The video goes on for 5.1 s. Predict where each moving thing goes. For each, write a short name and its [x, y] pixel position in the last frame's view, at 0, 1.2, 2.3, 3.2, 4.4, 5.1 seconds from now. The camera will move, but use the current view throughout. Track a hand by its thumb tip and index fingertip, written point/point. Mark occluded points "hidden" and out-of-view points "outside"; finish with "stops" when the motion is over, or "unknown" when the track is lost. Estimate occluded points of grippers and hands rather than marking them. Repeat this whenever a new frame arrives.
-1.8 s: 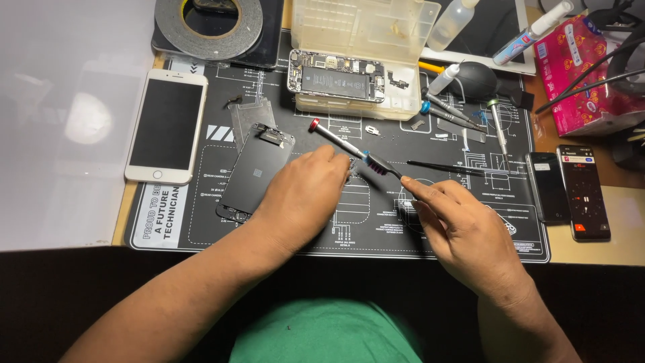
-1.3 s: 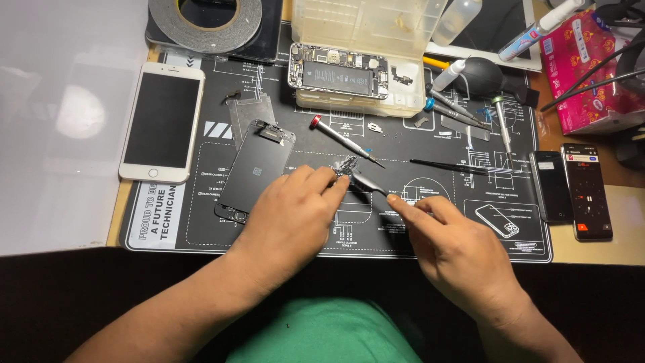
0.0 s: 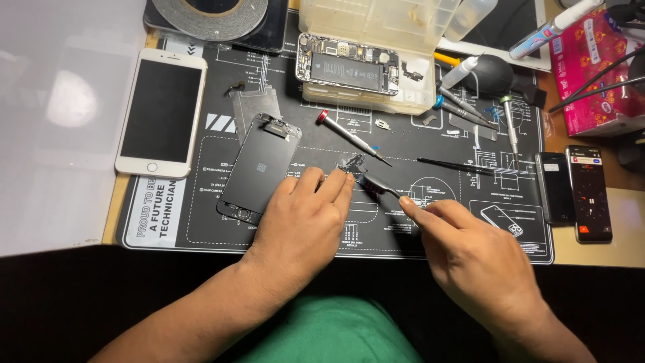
purple and black toothbrush: [397, 195] [401, 190] [391, 199] [393, 192] [386, 184] [390, 186]
left hand: [331, 197]/[351, 176] [332, 200]/[351, 175] [332, 199]/[350, 175] [322, 213]/[351, 183] [326, 209]/[352, 184] [328, 209]/[352, 184]
right hand: [424, 234]/[401, 200] [424, 231]/[402, 196] [414, 240]/[394, 202] [423, 226]/[398, 197] stops

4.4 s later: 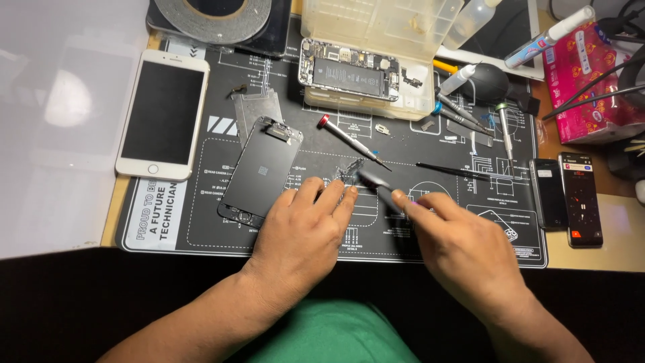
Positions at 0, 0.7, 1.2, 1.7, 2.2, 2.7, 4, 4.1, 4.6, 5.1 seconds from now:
purple and black toothbrush: [391, 190] [393, 191] [547, 129] [530, 124] [565, 146] stops
silver screwdriver with red cap: [354, 142] [354, 142] [354, 142] [354, 142] [354, 142] [353, 142] [444, 107] [461, 97] [522, 116] [511, 129]
small black flex cable part: [350, 170] [352, 170] [359, 170] [353, 172] [350, 174] [347, 176] [365, 166] stops
left hand: [327, 213]/[353, 188] [329, 213]/[353, 189] [342, 205]/[346, 205] [334, 179]/[330, 178] [350, 189]/[361, 179] [332, 165]/[346, 144] [354, 163]/[342, 140] [357, 161]/[342, 144] [360, 164]/[347, 163] [358, 160]/[344, 150]
right hand: [420, 225]/[395, 196] [420, 227]/[398, 195] [550, 153]/[556, 129] [527, 140]/[535, 136] [383, 144]/[390, 139] [361, 150]/[366, 142] [444, 110]/[445, 111] [460, 104]/[463, 107] [519, 116]/[520, 127] [501, 127]/[514, 141]

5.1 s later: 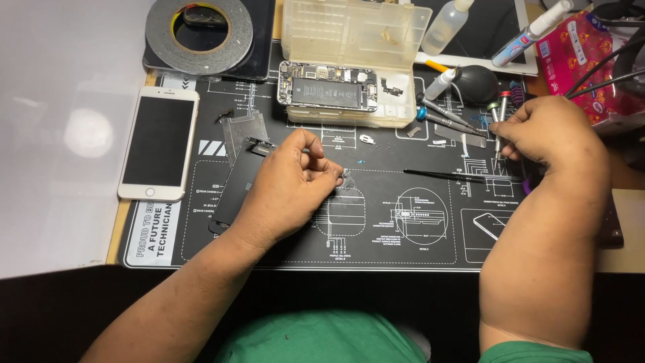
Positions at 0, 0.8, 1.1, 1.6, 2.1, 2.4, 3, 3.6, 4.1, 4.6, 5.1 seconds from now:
small black flex cable part: [344, 175] [341, 169] stops
left hand: [335, 171]/[321, 164] [328, 171]/[311, 152] [328, 173]/[310, 153] [328, 172]/[308, 154] [330, 168]/[309, 151] [329, 169]/[309, 153] [328, 170]/[308, 151] [327, 166]/[304, 145] [326, 171]/[305, 148] [323, 160]/[304, 150] [299, 147]/[313, 146]
right hand: [492, 127]/[506, 140] [351, 170]/[345, 170] [347, 175]/[345, 176] [345, 171]/[346, 172] [346, 169]/[344, 170] [343, 169]/[345, 170] [339, 160]/[341, 166] [350, 150]/[361, 166] [342, 158]/[335, 154] [344, 156]/[343, 162] [340, 158]/[342, 168]

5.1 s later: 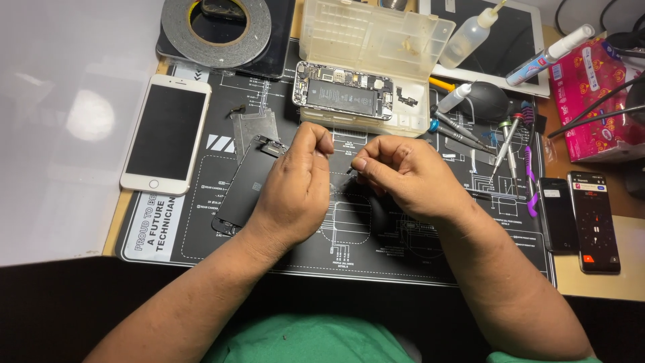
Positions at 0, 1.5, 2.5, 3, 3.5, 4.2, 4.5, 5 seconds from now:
small black flex cable part: [352, 170] [365, 163] [350, 156] [352, 162] [360, 160] [354, 167] [357, 160] [364, 154]
black phone screen assembly: [252, 185] [252, 185] [261, 191] [268, 191] [304, 213] [308, 213] stops
left hand: [316, 150]/[330, 149] [340, 172]/[344, 170] [274, 179]/[230, 141] [279, 179]/[266, 147] [305, 195]/[301, 149] [311, 197]/[313, 159] [316, 198]/[320, 158] [316, 193]/[315, 151]
right hand: [354, 164]/[355, 174] [371, 151]/[371, 163] [358, 156]/[354, 162] [359, 170]/[350, 155] [369, 160]/[370, 153] [366, 169]/[354, 163] [368, 163]/[349, 143] [373, 156]/[368, 148]

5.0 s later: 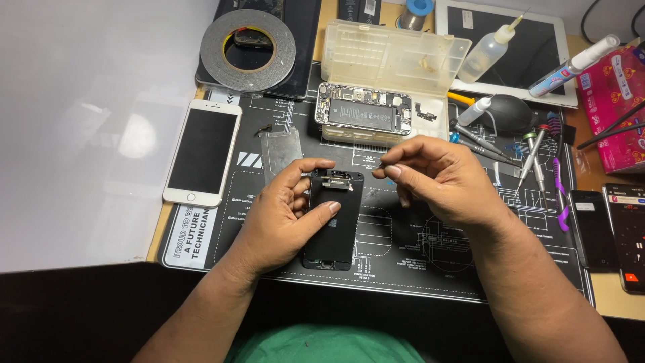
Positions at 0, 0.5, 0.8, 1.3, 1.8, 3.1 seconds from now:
small black flex cable part: [382, 168] [375, 189] [367, 194] [366, 195] [369, 198] hidden
black phone screen assembly: [332, 222] [324, 222] [324, 223] [324, 223] [283, 203] [223, 178]
left hand: [336, 207]/[335, 167] [318, 189]/[320, 170] [321, 190]/[321, 172] [324, 195]/[321, 170] [250, 163]/[259, 148] [145, 168]/[206, 126]
right hand: [391, 171]/[386, 163] [382, 187]/[371, 182] [374, 189]/[368, 189] [370, 194]/[371, 196] [378, 197]/[377, 195] [296, 182]/[318, 176]

